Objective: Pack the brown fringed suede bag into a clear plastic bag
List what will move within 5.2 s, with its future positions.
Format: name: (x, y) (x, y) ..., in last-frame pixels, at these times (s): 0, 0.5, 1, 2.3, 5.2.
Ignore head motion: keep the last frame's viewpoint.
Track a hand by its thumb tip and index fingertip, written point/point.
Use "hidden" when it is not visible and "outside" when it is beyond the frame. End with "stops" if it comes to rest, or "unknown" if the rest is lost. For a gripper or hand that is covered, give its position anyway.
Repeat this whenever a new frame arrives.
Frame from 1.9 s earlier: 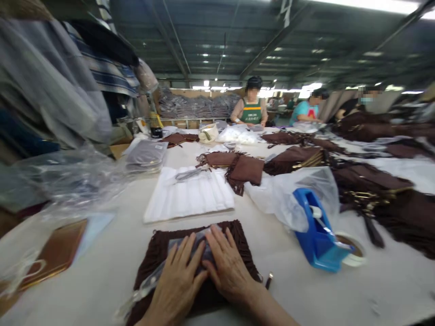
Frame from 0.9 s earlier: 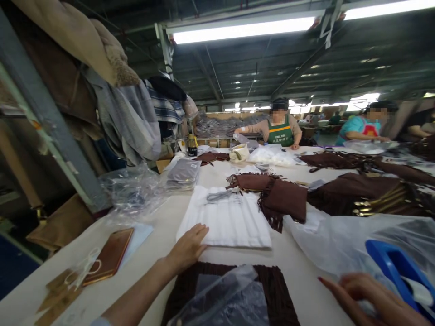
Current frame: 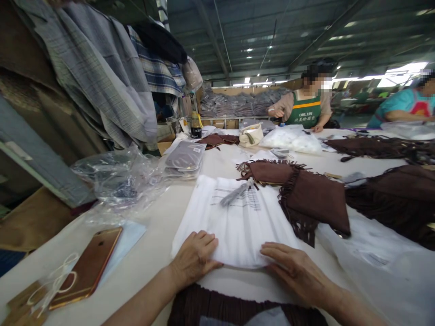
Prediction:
clear plastic bag with printed text: (235, 225) (235, 223) (234, 224) (243, 239) hidden
left hand: (218, 266)/(217, 247) (227, 257)/(215, 251) (242, 249)/(222, 245) (183, 243)/(181, 241) unknown
right hand: (270, 263)/(259, 254) (266, 258)/(270, 254) (260, 239)/(271, 249) (320, 269)/(316, 261) unknown

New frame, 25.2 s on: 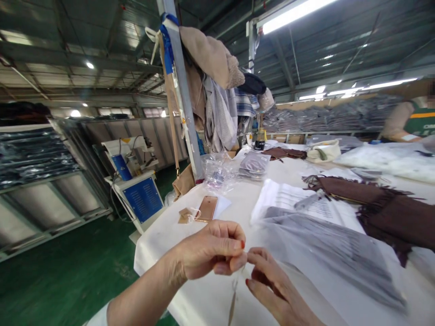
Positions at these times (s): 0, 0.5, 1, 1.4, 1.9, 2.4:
brown cardboard hang tag with white string: (232, 306) (245, 296) (250, 298) (281, 298) (295, 302) (293, 306)
left hand: (249, 247)/(239, 248) (264, 256)/(252, 257) (265, 264)/(252, 263) (270, 288)/(263, 286) outside/(298, 287) outside/(293, 296)
right hand: (250, 284)/(237, 268) (267, 316)/(250, 302) (258, 292)/(251, 279) (286, 284)/(288, 291) (301, 278)/(301, 284) (312, 266)/(308, 268)

